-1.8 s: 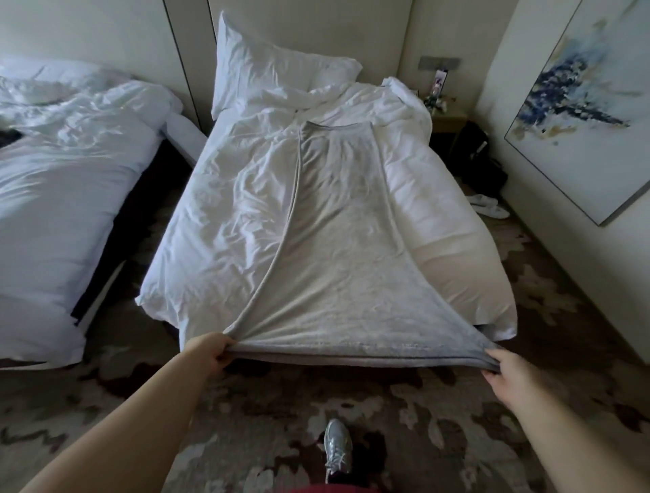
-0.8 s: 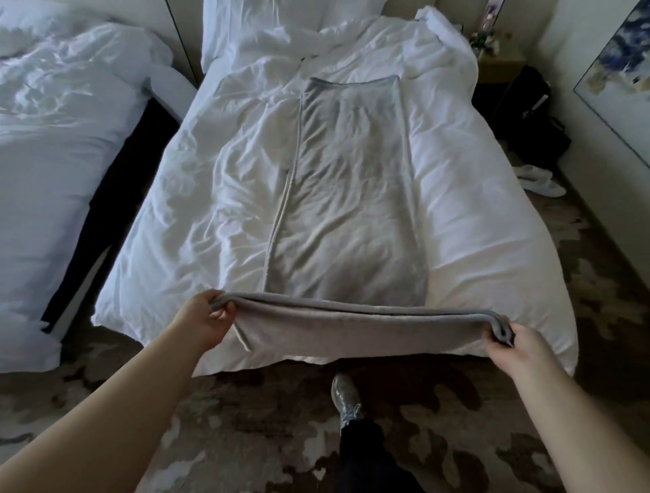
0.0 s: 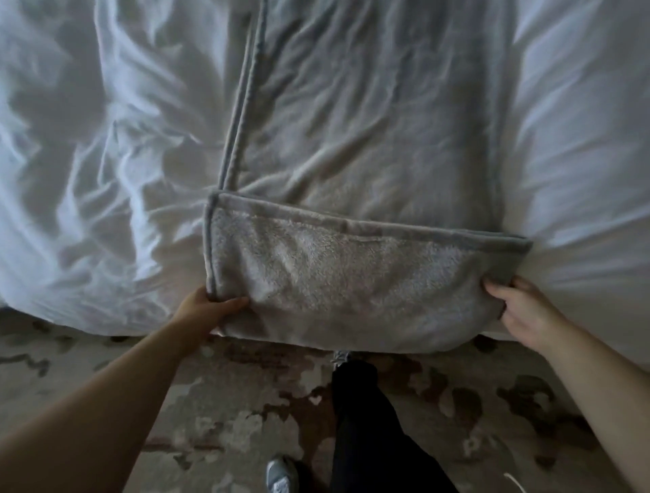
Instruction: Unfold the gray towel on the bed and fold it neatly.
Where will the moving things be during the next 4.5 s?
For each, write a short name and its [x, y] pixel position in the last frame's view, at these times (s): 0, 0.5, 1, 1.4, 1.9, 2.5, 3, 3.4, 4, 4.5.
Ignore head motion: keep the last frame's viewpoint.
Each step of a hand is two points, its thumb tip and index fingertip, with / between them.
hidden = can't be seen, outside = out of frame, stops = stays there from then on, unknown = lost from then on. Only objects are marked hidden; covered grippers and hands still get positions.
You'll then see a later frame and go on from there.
gray towel: [366, 178] [360, 216] [365, 196] [378, 171] [355, 308] [356, 274] [375, 127] [372, 104] [367, 115] [371, 142]
left hand: [249, 299]/[232, 290] [240, 336]/[237, 333] [195, 363]/[193, 360] [51, 439]/[90, 399] outside outside [6, 187]/[62, 182] [176, 311]/[186, 307] [225, 256]/[240, 271] [138, 293]/[177, 293]
right hand: [480, 275]/[475, 265] [444, 378]/[436, 361] [521, 391]/[514, 375] outside outside outside outside [500, 345]/[496, 350] [499, 288]/[480, 279] [595, 339]/[591, 320]

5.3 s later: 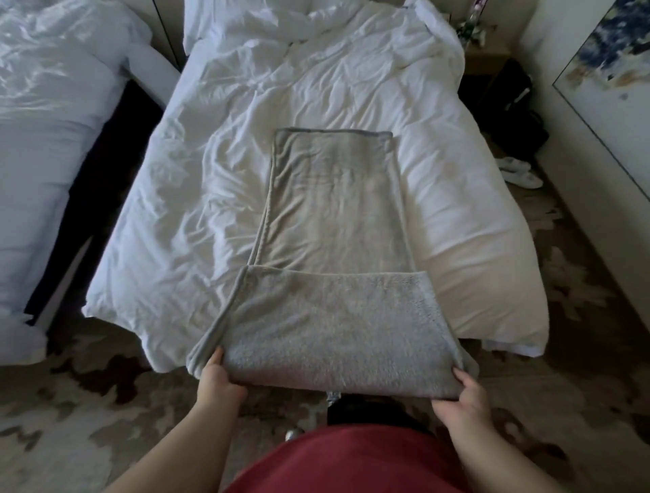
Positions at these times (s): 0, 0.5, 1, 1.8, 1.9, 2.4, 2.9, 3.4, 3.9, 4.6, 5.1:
gray towel: [333, 272] [335, 252] [336, 207] [337, 203] [337, 184] outside [342, 184] [344, 280] [344, 264] [339, 223] [338, 221]
left hand: [231, 335]/[242, 345] [236, 298]/[243, 304] [256, 242]/[257, 247] [274, 224]/[280, 232] [272, 182]/[279, 188] outside [272, 179]/[276, 181] [266, 305]/[261, 313] [266, 271]/[264, 291] [288, 223]/[281, 226] [289, 187]/[283, 193]
right hand: [446, 365]/[441, 357] [453, 314]/[451, 308] [415, 241]/[411, 237] [408, 226]/[397, 226] [415, 181]/[408, 174] outside [441, 188]/[442, 168] [453, 312]/[445, 301] [457, 278]/[450, 280] [395, 223]/[397, 227] [366, 198]/[372, 197]

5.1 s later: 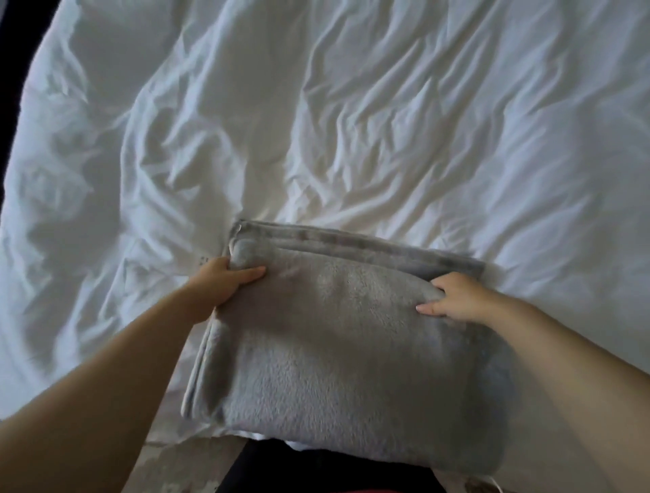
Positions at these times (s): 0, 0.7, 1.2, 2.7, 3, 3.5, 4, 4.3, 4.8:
gray towel: [347, 346] [341, 315] [343, 318] [346, 332] [351, 329] [346, 320] [342, 302] [344, 299] [349, 320]
left hand: [266, 267]/[257, 271] [250, 218]/[230, 224] [255, 287]/[246, 282] [247, 273]/[228, 262] [236, 270]/[215, 246] [300, 269]/[290, 235] [302, 272]/[292, 243] [301, 273]/[291, 244] [352, 359]/[337, 317]
right hand: [411, 309]/[424, 306] [404, 266]/[411, 250] [466, 289]/[458, 278] [464, 313]/[453, 312] [471, 302]/[487, 301] [374, 289]/[391, 255] [387, 281]/[408, 255] [388, 281]/[407, 255] [452, 322]/[490, 315]

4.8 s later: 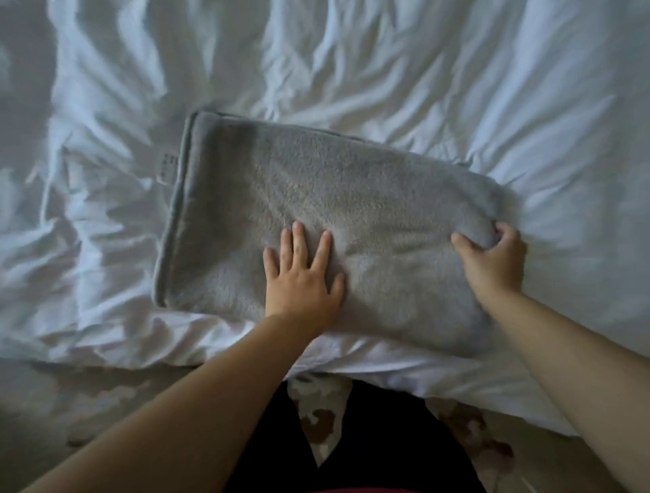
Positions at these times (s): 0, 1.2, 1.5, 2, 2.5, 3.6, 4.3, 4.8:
gray towel: [337, 232] [253, 233] [255, 222] [242, 228] [262, 226] [247, 230] [244, 227] [255, 214]
left hand: [340, 268]/[324, 223] [163, 302]/[198, 284] [224, 253]/[178, 257] [179, 293]/[166, 294] [183, 245]/[174, 254] [212, 250]/[181, 232] [223, 246]/[192, 231] [213, 190]/[181, 152]
right hand: [451, 234]/[491, 229] [214, 200]/[206, 210] [259, 215]/[230, 198] [203, 129]/[208, 119] [216, 132]/[244, 123] [215, 197]/[185, 161] [216, 196]/[195, 163] [228, 190]/[223, 154]

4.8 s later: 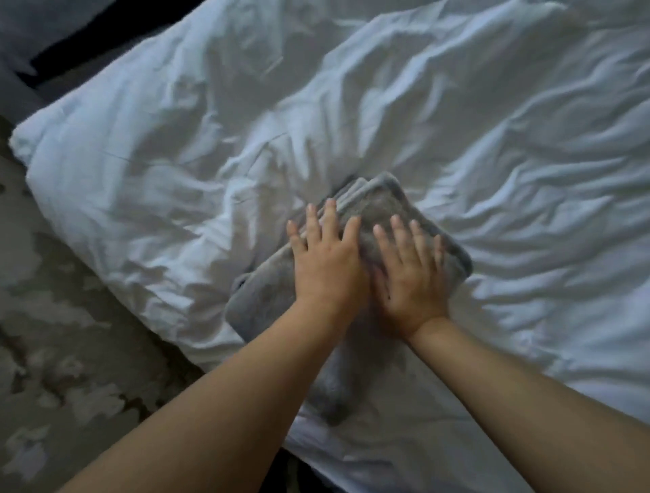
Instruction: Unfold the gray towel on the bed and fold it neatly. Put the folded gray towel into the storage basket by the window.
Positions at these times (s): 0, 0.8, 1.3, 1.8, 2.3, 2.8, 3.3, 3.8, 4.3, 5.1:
gray towel: [350, 290] [350, 290] [350, 290] [350, 290] [350, 290] [350, 290] [350, 290] [350, 283] [343, 282] [251, 490]
left hand: [355, 252]/[353, 210] [350, 247]/[357, 217] [357, 248]/[366, 212] [321, 274]/[332, 241] [326, 277]/[335, 244] [331, 292]/[316, 251] [303, 286]/[277, 258] [307, 276]/[279, 249] [343, 237]/[313, 241] unknown
right hand: [371, 264]/[379, 231] [397, 252]/[413, 235] [413, 276]/[442, 256] [356, 309]/[386, 288] [368, 312]/[397, 285] [358, 236]/[355, 198] [355, 235]/[351, 202] [398, 248]/[417, 206] [402, 296]/[388, 300] [510, 462]/[416, 356]

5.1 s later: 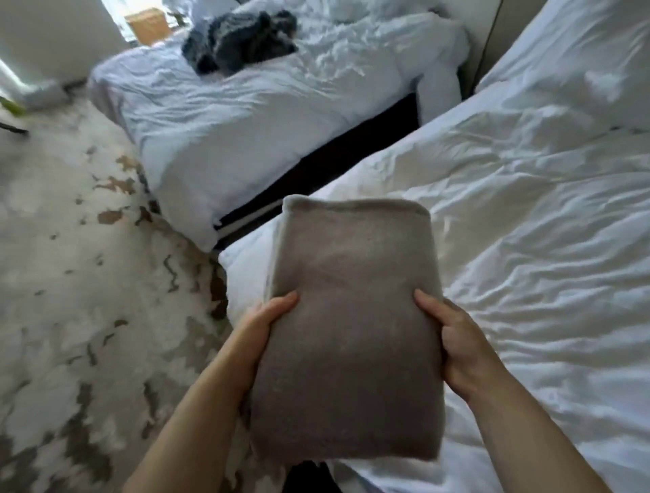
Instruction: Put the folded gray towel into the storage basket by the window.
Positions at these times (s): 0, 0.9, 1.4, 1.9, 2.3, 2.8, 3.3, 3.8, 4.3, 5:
gray towel: [351, 327] outside outside outside outside outside outside outside outside outside
left hand: [306, 302]/[309, 307] outside outside outside outside outside outside outside outside outside
right hand: [412, 293]/[400, 291] outside/[3, 172] outside outside outside outside outside outside outside outside

